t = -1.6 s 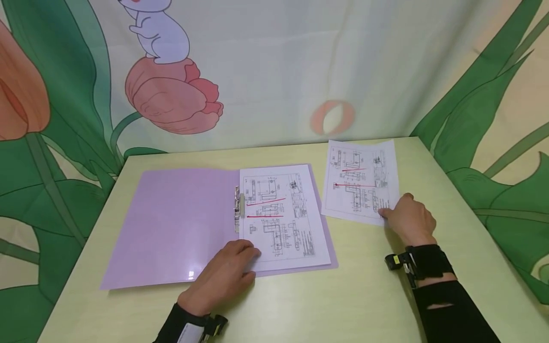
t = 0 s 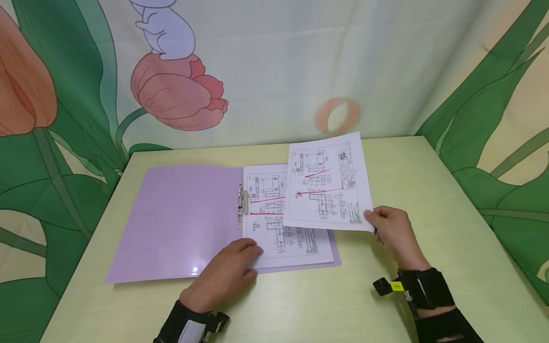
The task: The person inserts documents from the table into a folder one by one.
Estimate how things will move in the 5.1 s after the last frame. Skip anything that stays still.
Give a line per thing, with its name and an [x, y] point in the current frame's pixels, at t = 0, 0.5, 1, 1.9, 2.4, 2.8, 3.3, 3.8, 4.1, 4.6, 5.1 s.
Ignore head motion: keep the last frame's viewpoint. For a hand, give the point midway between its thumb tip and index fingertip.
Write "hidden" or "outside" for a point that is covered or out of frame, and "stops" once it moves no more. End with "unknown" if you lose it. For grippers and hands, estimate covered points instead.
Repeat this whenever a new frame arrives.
technical drawing sheet with short and long red arrows: [327, 185] [297, 209] [287, 210] [283, 212] stops
left hand: [257, 257] [253, 251] [246, 246] [244, 245] [242, 244] [233, 214] [235, 187] [242, 177] [244, 180] [241, 195] [240, 202]
right hand: [361, 212] [336, 232] [328, 234] [321, 236] [325, 233] [309, 211] [283, 215] stops

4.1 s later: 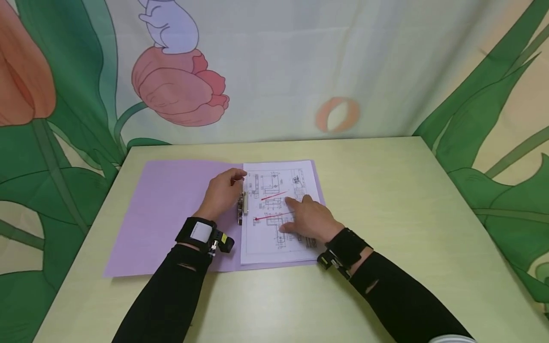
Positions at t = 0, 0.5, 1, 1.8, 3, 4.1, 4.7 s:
purple clip folder: [230, 215] [230, 215] [230, 215] [233, 216] [246, 214] [269, 206] [280, 204]
technical drawing sheet with short and long red arrows: [282, 210] [282, 210] [282, 210] [282, 210] [295, 209] [318, 203] [328, 200]
left hand: [244, 176] [242, 191] [240, 198] [238, 207] [253, 205] [210, 209] [191, 196]
right hand: [283, 212] [282, 212] [283, 212] [282, 212] [294, 211] [318, 206] [327, 204]

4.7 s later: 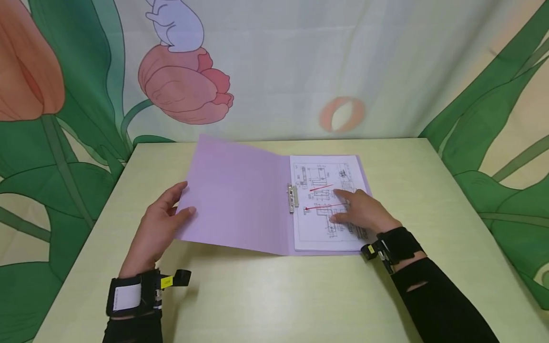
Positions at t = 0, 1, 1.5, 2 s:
purple clip folder: [281, 203] [294, 193] [303, 204] [293, 208]
technical drawing sheet with short and long red arrows: [330, 201] [303, 209] hidden hidden
left hand: [194, 193] [280, 215] [287, 227] [280, 230]
right hand: [330, 205] [303, 208] [347, 190] [326, 208]

